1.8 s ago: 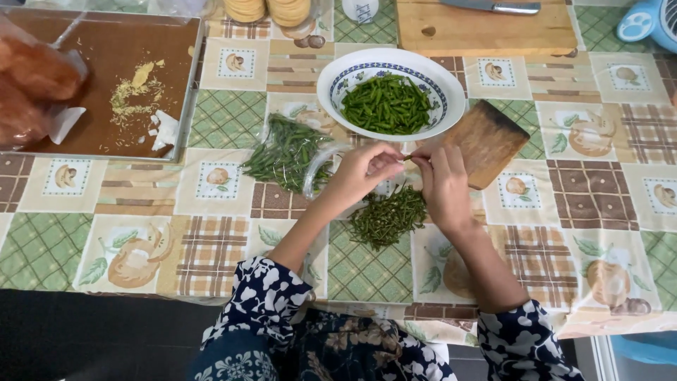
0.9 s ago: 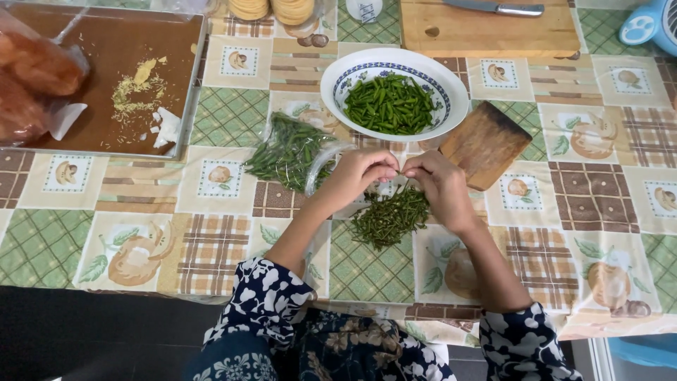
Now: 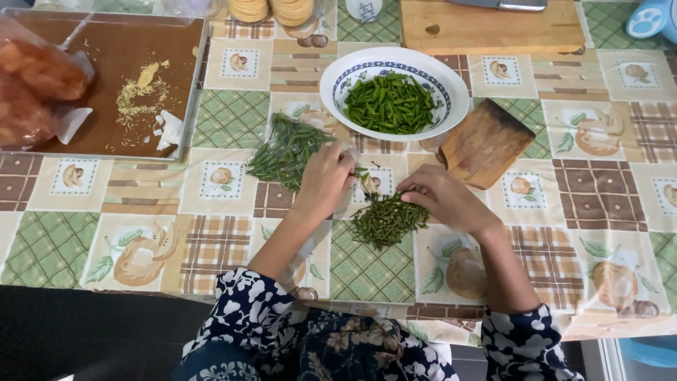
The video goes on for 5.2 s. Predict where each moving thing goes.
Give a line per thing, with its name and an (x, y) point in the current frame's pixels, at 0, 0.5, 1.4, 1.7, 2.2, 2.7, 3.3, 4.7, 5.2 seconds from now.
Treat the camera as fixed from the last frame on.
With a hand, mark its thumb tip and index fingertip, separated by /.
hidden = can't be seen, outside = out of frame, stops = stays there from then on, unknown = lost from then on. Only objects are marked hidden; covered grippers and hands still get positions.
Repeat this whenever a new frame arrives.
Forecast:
green chili: (355, 173) (362, 152) (376, 167) (396, 166) (392, 172) (374, 128) hidden hidden hidden
left hand: (353, 180)/(347, 172) (366, 155)/(362, 147) (370, 150)/(374, 138) (393, 173)/(397, 164) (394, 182)/(397, 173) (377, 135)/(378, 129) (342, 126)/(342, 108) (388, 95)/(385, 64) (313, 113)/(308, 97)
right hand: (398, 198)/(399, 189) (397, 191)/(396, 184) (394, 171)/(390, 169) (400, 164)/(397, 162) (401, 166)/(400, 166) (395, 187)/(393, 183) (358, 170)/(359, 172) (409, 194)/(401, 193) (332, 185)/(323, 175)

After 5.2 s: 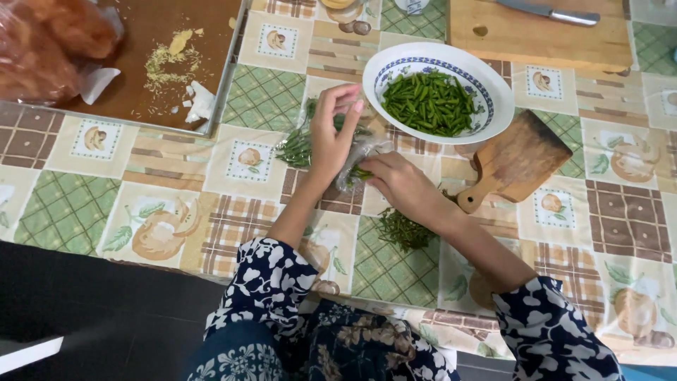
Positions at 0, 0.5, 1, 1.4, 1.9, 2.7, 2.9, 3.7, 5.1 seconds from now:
green chili: (361, 174) (358, 170) (415, 170) (433, 164) (425, 157) (428, 170) (430, 174) hidden hidden
left hand: (360, 103)/(357, 85) (367, 109)/(365, 93) (381, 123)/(386, 111) (421, 168)/(429, 154) (416, 162)/(416, 153) (423, 173)/(425, 167) (424, 174)/(429, 166) (434, 91)/(443, 75) (424, 156)/(423, 148)
right hand: (366, 179)/(358, 168) (368, 172)/(361, 166) (420, 165)/(407, 161) (444, 160)/(441, 153) (444, 161)/(438, 150) (445, 165)/(438, 173) (443, 182)/(436, 179) (467, 168)/(448, 164) (442, 188)/(442, 191)

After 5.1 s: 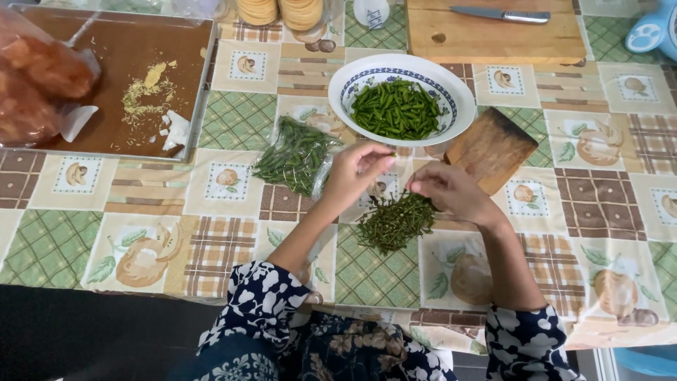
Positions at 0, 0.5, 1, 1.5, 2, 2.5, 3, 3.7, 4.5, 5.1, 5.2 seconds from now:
clear plastic bag of green chilies: (297, 157) (297, 157) (305, 156) (317, 158) (325, 157) (319, 163) (315, 163) (315, 163) (320, 155) stops
handful of green chilies: hidden hidden hidden hidden hidden hidden hidden (359, 174) (379, 176) (385, 173) (389, 171)
left hand: (392, 160)/(391, 153) (362, 119)/(362, 93) (282, 138)/(263, 141) (318, 121)/(308, 136) (319, 112)/(318, 114) (295, 109)/(292, 110) (289, 117)/(280, 100) (280, 118)/(278, 102) (376, 154)/(394, 153) (397, 166)/(399, 164) (398, 167)/(400, 165)
right hand: (412, 190)/(413, 193) (378, 187)/(364, 174) (345, 183)/(334, 177) (351, 190)/(344, 174) (360, 189)/(348, 178) (367, 184)/(352, 180) (349, 185)/(347, 173) (370, 178)/(367, 165) (401, 160)/(404, 153) (406, 157)/(408, 154) (408, 158)/(409, 161)

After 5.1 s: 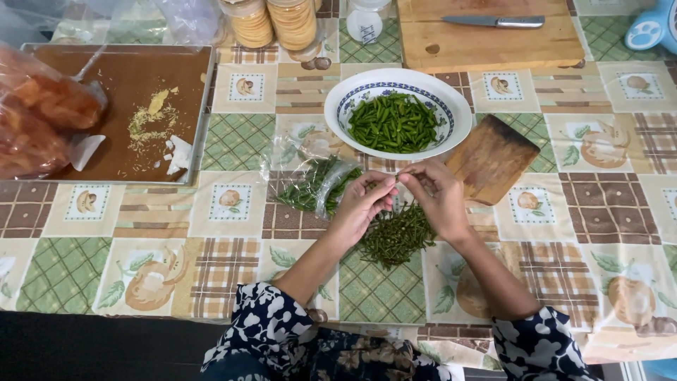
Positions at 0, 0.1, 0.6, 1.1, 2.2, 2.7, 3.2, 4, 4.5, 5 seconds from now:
handful of green chilies: (381, 190) (385, 188) (380, 175) (377, 173) (385, 181) (398, 184) (380, 135) (380, 195) (391, 184) (394, 190)
left hand: (393, 183)/(395, 180) (394, 184)/(396, 181) (384, 173)/(388, 172) (381, 154)/(395, 142) (387, 181)/(393, 174) (396, 187)/(398, 179) (386, 125)/(389, 115) (382, 174)/(397, 163) (392, 186)/(398, 180) (390, 189)/(396, 190)
right hand: (401, 174)/(402, 170) (404, 175)/(405, 177) (413, 180)/(413, 180) (408, 202)/(404, 194) (400, 179)/(405, 166) (406, 175)/(402, 181) (409, 197)/(406, 193) (395, 188)/(390, 181) (404, 183)/(400, 179) (401, 187)/(404, 188)

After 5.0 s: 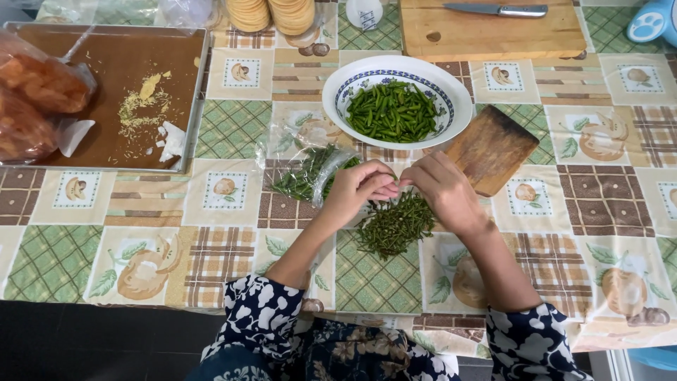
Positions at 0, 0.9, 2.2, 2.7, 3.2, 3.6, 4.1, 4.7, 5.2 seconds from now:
clear plastic bag of green chilies: (310, 173) (310, 173) (310, 173) (310, 173) (279, 170) (275, 175) (279, 172) (306, 170) (306, 170)
handful of green chilies: (394, 180) (379, 179) (393, 163) hidden hidden hidden hidden hidden hidden
handful of green chilies: hidden hidden hidden hidden hidden hidden (346, 168) (380, 160) (373, 166)
left hand: (390, 179)/(396, 180) (357, 140)/(393, 129) (391, 166)/(395, 161) (371, 118)/(368, 89) (326, 162)/(334, 132) (318, 159)/(334, 142) (326, 151)/(333, 140) (381, 171)/(391, 166) (376, 172)/(384, 171)
right hand: (401, 177)/(404, 178) (387, 183)/(384, 172) (415, 171)/(410, 175) (392, 195)/(382, 187) (338, 171)/(338, 154) (346, 165)/(348, 159) (354, 171)/(353, 167) (382, 172)/(386, 161) (390, 166)/(387, 156)

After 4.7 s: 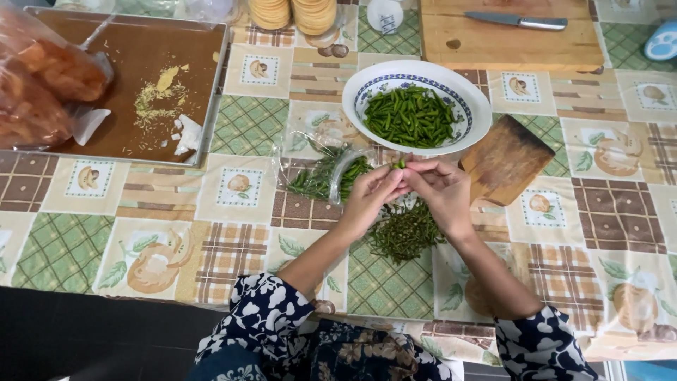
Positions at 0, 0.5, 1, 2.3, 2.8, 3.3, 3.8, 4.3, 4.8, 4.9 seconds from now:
handful of green chilies: (400, 164) (392, 170) (394, 174) (396, 174) (413, 118) (411, 182) (400, 153) (403, 167) (413, 186) (414, 188)
left hand: (401, 174)/(410, 170) (394, 175)/(402, 175) (396, 181)/(403, 179) (393, 176)/(398, 190) (413, 123)/(419, 120) (415, 184)/(418, 177) (405, 156)/(408, 152) (410, 176)/(413, 157) (415, 192)/(417, 186) (414, 193)/(416, 187)
right hand: (402, 175)/(406, 165) (410, 170)/(408, 161) (411, 173)/(409, 168) (425, 172)/(423, 175) (440, 176)/(431, 171) (426, 181)/(424, 177) (427, 194)/(425, 191) (429, 189)/(438, 172) (426, 185)/(424, 182) (424, 186)/(425, 184)

